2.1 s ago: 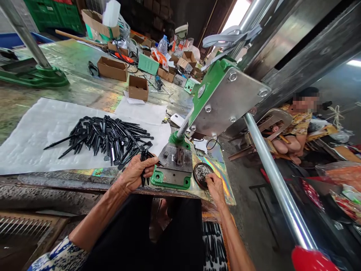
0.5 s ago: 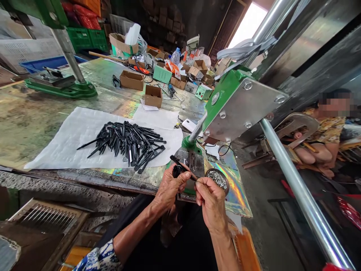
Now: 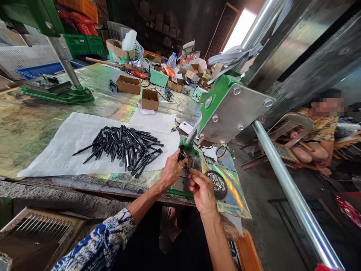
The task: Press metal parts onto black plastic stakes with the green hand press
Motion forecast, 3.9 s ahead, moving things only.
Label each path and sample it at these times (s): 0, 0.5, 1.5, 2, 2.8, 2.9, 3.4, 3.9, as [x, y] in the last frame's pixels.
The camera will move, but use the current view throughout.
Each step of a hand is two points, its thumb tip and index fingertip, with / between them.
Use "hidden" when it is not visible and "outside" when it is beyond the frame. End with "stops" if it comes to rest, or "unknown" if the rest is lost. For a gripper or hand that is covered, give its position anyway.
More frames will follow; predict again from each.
steel press lever with red grip: [294, 192] [294, 192] [293, 191] [263, 183] [243, 171] [246, 172] [242, 167] [250, 174]
small bunch of black plastic stakes: [183, 156] [185, 153] [188, 154] [192, 155] [195, 155] [196, 157] [194, 154] [194, 154]
left hand: [187, 160]/[186, 160] [186, 159]/[188, 157] [186, 161]/[191, 156] stops
right hand: [193, 175]/[193, 171] [280, 193]/[266, 183] [301, 204]/[275, 193] [255, 201]/[247, 194] [225, 186]/[228, 187] [224, 184]/[229, 185] [225, 186]/[228, 185] [231, 191]/[234, 189]

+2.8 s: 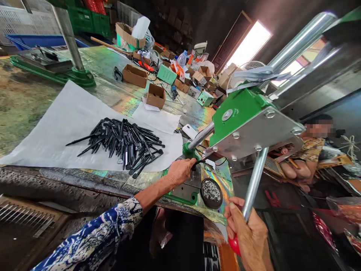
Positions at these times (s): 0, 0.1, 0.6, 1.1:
steel press lever with red grip: [252, 190] [254, 191] [251, 185] [262, 195]
right hand: [232, 203]/[232, 202] [231, 200]/[232, 200] [232, 202]/[232, 200] [242, 212]/[241, 207]

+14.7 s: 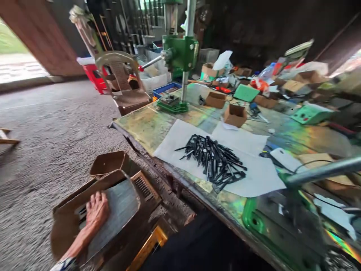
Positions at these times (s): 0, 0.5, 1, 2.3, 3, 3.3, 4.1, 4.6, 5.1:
black plastic stake: hidden hidden hidden hidden [323, 240] [340, 257] [307, 232] [290, 221] [287, 220]
left hand: [102, 204]/[105, 192] [218, 172]/[226, 171] [232, 166]/[233, 169] unknown

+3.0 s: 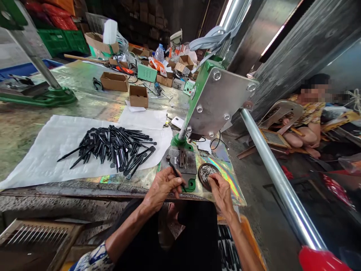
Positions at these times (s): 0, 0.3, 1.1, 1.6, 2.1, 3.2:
black plastic stake: [176, 173] [184, 177] [169, 174] [162, 173] stops
left hand: [185, 178]/[181, 177] [191, 178]/[186, 178] [176, 173]/[172, 176] [168, 171]/[167, 174] [166, 171]/[165, 175] [168, 173]/[166, 172]
right hand: [208, 177]/[208, 181] [195, 184]/[191, 190] [189, 178]/[189, 179] [177, 179]/[178, 180] [174, 182]/[174, 177] [175, 182]/[178, 178]

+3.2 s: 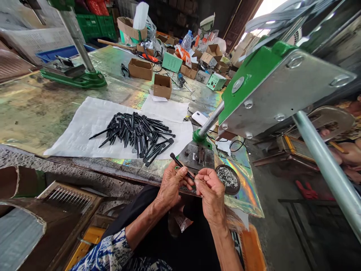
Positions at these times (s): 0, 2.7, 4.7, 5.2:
steel press lever with red grip: [332, 177] [288, 178] hidden hidden
black plastic stake: [183, 167] [209, 146] [192, 151] [174, 152]
left hand: [191, 168]/[187, 166] [203, 153]/[205, 151] [188, 159]/[188, 158] [171, 156]/[170, 157]
right hand: [196, 178]/[199, 175] [262, 197]/[258, 190] unknown

